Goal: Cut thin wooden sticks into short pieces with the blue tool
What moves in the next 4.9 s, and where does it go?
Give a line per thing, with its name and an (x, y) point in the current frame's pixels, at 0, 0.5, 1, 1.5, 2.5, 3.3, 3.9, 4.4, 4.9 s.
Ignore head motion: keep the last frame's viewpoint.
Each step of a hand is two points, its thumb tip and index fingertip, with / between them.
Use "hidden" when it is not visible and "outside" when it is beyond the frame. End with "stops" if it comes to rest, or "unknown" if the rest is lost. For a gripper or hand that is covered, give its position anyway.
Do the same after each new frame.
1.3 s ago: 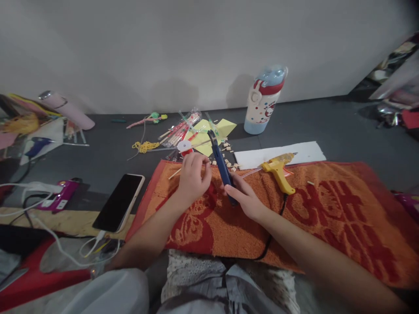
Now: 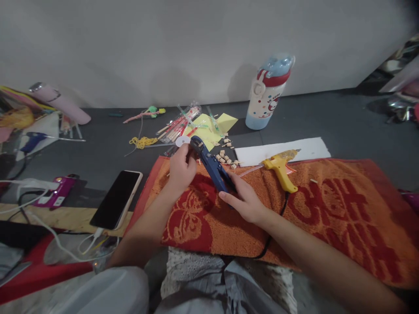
blue cutting pliers: (214, 169) (214, 169) (214, 169) (214, 169) (216, 168) (219, 168) (221, 161) (219, 162) (218, 162)
thin wooden stick: (189, 153) (190, 152) (190, 151) (190, 151) (194, 150) (197, 148) (196, 144) (195, 147) (192, 149)
left hand: (193, 153)/(196, 153) (192, 156)/(195, 157) (193, 155)/(195, 159) (193, 155)/(194, 158) (194, 153)/(197, 156) (198, 153)/(199, 150) (232, 175)/(229, 168) (234, 179)/(229, 167) (231, 178)/(227, 168)
right hand: (218, 193)/(218, 174) (219, 192)/(218, 174) (218, 193)/(218, 174) (219, 192)/(218, 174) (222, 188)/(219, 172) (224, 184)/(220, 174) (227, 185)/(221, 169) (225, 187)/(217, 172) (224, 186)/(216, 173)

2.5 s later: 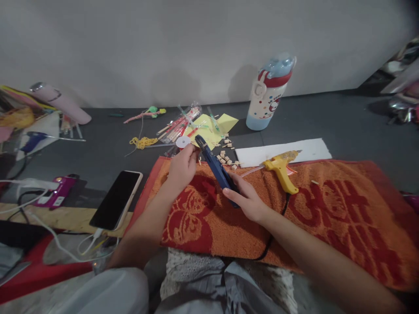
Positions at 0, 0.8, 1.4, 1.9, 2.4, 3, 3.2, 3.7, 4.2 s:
left hand: (195, 153)/(197, 157) (199, 153)/(200, 150) (232, 176)/(230, 169) (235, 180)/(230, 168) (232, 179)/(228, 169) (228, 170)/(227, 165) (211, 161)/(210, 167) (198, 153)/(199, 149) (203, 149)/(202, 145)

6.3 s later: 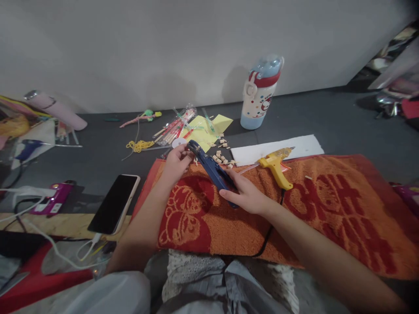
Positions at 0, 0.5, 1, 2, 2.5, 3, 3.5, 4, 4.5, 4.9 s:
blue cutting pliers: (211, 170) (211, 170) (211, 171) (213, 168) (213, 168) (215, 166) (220, 160) (216, 162) stops
thin wooden stick: (187, 154) (187, 155) (185, 157) (192, 151) (191, 151) (193, 149) (194, 144) (193, 147) stops
left hand: (200, 151)/(194, 154) (198, 152)/(187, 156) (199, 156)/(187, 158) (191, 156)/(194, 159) (190, 156)/(194, 157) (194, 155)/(196, 150) (225, 176)/(218, 175) (227, 176)/(224, 171) (227, 175)/(222, 169) (226, 175)/(220, 171)
right hand: (217, 191)/(216, 171) (219, 192)/(215, 171) (220, 194)/(216, 169) (221, 185)/(216, 170) (221, 185)/(216, 170) (223, 181)/(217, 170) (227, 179)/(217, 170) (222, 185)/(211, 170) (220, 184)/(211, 171) (219, 183)/(212, 176)

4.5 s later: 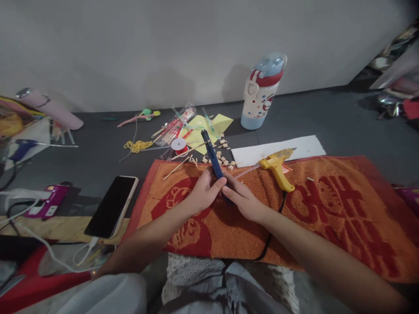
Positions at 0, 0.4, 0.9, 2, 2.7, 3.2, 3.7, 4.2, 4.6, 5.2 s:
blue cutting pliers: (215, 165) (215, 164) (214, 165) (215, 167) (218, 166) (212, 165) (211, 168) (211, 171) (213, 173) (216, 179)
thin wooden stick: (191, 150) (190, 151) (189, 152) (190, 153) (193, 151) (192, 153) (188, 151) (184, 156) (185, 157) (183, 163)
left hand: (228, 178)/(222, 171) (228, 177)/(221, 172) (226, 174)/(219, 173) (225, 174)/(220, 175) (195, 162)/(194, 155) (197, 160)/(193, 153) (190, 153)/(184, 142) (198, 155)/(197, 157) (200, 158)/(195, 156) (193, 166)/(192, 158)
right hand: (222, 187)/(212, 173) (220, 185)/(212, 177) (217, 183)/(210, 174) (220, 184)/(210, 172) (222, 185)/(220, 168) (217, 187)/(219, 166) (217, 191)/(217, 166) (218, 194)/(217, 175) (223, 198)/(218, 171) (230, 203)/(217, 176)

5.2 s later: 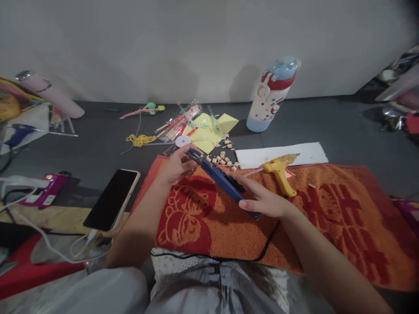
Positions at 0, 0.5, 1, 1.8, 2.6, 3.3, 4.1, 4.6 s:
blue cutting pliers: (221, 179) (222, 169) stops
thin wooden stick: (189, 160) (195, 155) stops
left hand: (199, 164)/(198, 156) (207, 156)/(198, 155) (206, 155)/(197, 159) (204, 154)/(197, 156) (196, 152)/(197, 154) (193, 154)/(197, 154) (196, 153)/(195, 155) (199, 153)/(197, 155)
right hand: (235, 204)/(221, 176) (228, 194)/(229, 169) (230, 194)/(230, 166) (231, 197)/(228, 167) (232, 185)/(227, 169) stops

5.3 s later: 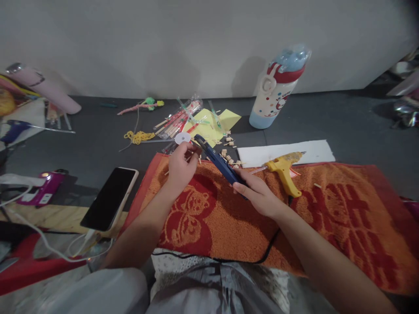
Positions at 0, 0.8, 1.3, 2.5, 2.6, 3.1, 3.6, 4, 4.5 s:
thin wooden stick: (194, 150) (186, 150) (187, 151) (197, 144) (200, 143) (193, 147) (188, 150) (186, 153) (183, 154)
left hand: (198, 151)/(197, 153) (230, 170)/(228, 164) (229, 169)/(227, 165) (212, 157)/(211, 153) (204, 154)/(205, 149) (190, 152)/(194, 158) (198, 150)/(199, 156) (202, 152)/(203, 144) (199, 153)/(200, 149)
right hand: (232, 183)/(225, 169) (229, 185)/(220, 168) (226, 182)/(220, 166) (232, 175)/(226, 175) (231, 177)/(226, 172) (229, 187)/(226, 168) (230, 191)/(227, 168) (229, 194)/(223, 169) (230, 195)/(223, 170)

